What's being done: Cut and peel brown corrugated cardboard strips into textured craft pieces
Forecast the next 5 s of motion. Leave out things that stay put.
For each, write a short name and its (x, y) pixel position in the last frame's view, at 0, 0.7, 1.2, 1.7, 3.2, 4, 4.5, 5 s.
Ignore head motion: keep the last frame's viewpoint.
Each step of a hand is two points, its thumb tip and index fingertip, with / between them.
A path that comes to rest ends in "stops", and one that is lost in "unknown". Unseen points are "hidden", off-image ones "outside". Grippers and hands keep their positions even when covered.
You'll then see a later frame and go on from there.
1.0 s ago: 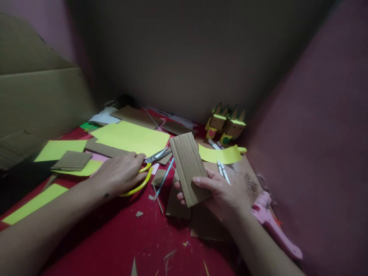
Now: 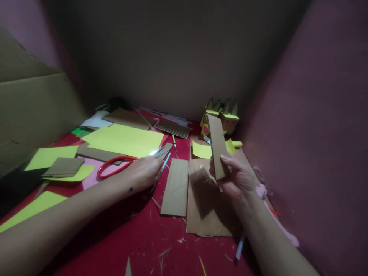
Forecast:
rectangular corrugated cardboard piece: (217, 147) (248, 140) (222, 147) (183, 200) (185, 195) (185, 196) (186, 198) (187, 200)
small cardboard offcut: hidden (151, 174) (126, 150) (123, 153) stops
left hand: (163, 169)/(162, 174) (156, 173)/(153, 172) (129, 140)/(131, 142) (169, 186)/(167, 186) (126, 156)/(125, 157) (65, 205)/(67, 211) unknown
right hand: (219, 158)/(218, 147) (245, 153)/(240, 147) (236, 158)/(226, 145) (195, 184)/(193, 169) (184, 208)/(177, 171) (182, 204)/(176, 173) (180, 208)/(174, 176) (193, 186)/(190, 192)

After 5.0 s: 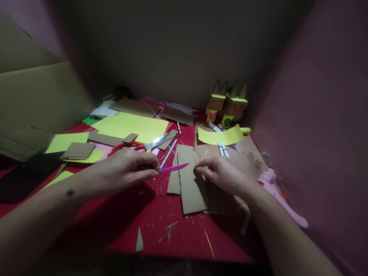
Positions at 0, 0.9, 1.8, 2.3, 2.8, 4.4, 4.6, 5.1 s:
pink plastic ruler: (172, 169) (191, 184) (191, 183) (189, 186) (191, 185) (191, 185) (192, 184) (192, 182)
left hand: (161, 171)/(157, 176) (181, 183)/(178, 191) (179, 179)/(179, 188) (178, 179)/(179, 189) (178, 182)/(181, 190) (179, 181)/(183, 188) (180, 178)/(184, 189) (177, 182)/(186, 190)
right hand: (198, 169)/(195, 175) (204, 181)/(202, 183) (205, 179)/(204, 177) (203, 186)/(201, 189) (206, 185)/(202, 188) (205, 187)/(203, 192) (205, 185)/(203, 190) (198, 209)/(189, 207)

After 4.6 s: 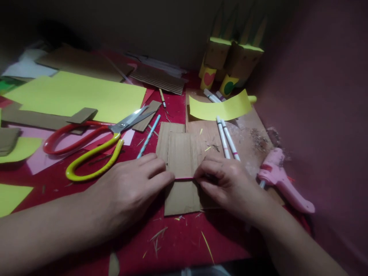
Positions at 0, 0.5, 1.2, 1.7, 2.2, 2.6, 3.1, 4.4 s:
pink plastic ruler: (182, 179) (182, 178) (182, 180) (180, 180) (179, 182) (180, 181) hidden (191, 179)
left hand: (163, 179)/(172, 186) (159, 183)/(174, 188) (159, 183)/(170, 190) (161, 183)/(170, 190) (163, 180)/(171, 190) (170, 178)/(169, 189) (173, 182)/(172, 195) (178, 180)/(174, 189)
right hand: (200, 177)/(197, 184) (192, 214)/(179, 208) (228, 210)/(206, 203) (193, 209)/(183, 189) (194, 177)/(190, 185) (194, 177)/(189, 183) (199, 176)/(195, 186) (189, 223)/(180, 199)

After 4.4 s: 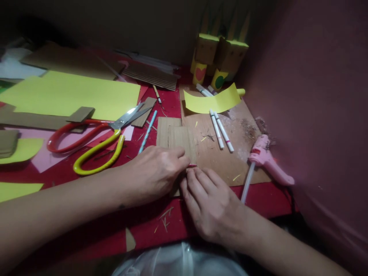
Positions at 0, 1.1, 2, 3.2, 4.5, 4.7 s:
rectangular corrugated cardboard piece: (182, 157) (182, 157) (182, 157) (185, 145) (181, 133) (180, 134)
pink plastic ruler: (190, 166) (190, 167) (190, 165) (139, 146) stops
left hand: (178, 168)/(176, 176) (175, 167)/(178, 173) (174, 168)/(177, 175) (173, 154)/(171, 161) (180, 159)/(181, 157) (178, 162)/(181, 160)
right hand: (191, 201)/(182, 183) (189, 194)/(181, 178) (179, 194)/(176, 175) (203, 138)/(179, 135) (191, 119)/(169, 125) (191, 122)/(169, 127)

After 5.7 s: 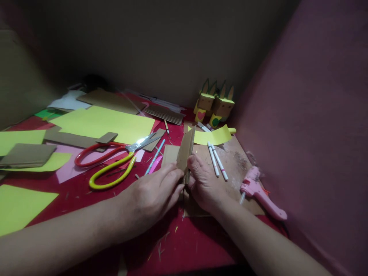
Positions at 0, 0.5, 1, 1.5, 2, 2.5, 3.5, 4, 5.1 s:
left hand: (181, 186)/(189, 182) (180, 189)/(184, 184) (178, 190)/(180, 198) (177, 187)/(176, 198) (178, 189)/(175, 200) (173, 183)/(172, 195) (171, 180)/(171, 194) (170, 181)/(173, 193) (174, 180)/(173, 191)
right hand: (189, 155)/(181, 150) (186, 157)/(184, 151) (183, 158)/(185, 146) (183, 156)/(185, 146) (179, 161)/(185, 150) (179, 159)/(187, 148) (173, 181)/(174, 149) (179, 184)/(173, 148) (180, 183)/(176, 161)

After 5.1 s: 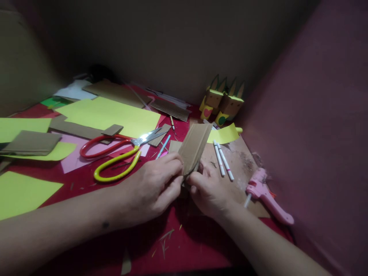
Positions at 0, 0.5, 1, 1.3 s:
left hand: (181, 176)/(180, 188) (184, 178)/(186, 188) (180, 180)/(183, 191) (182, 175)/(185, 180)
right hand: (188, 181)/(184, 157) (185, 179)/(183, 162) (183, 188)/(179, 169) (185, 179)/(184, 164)

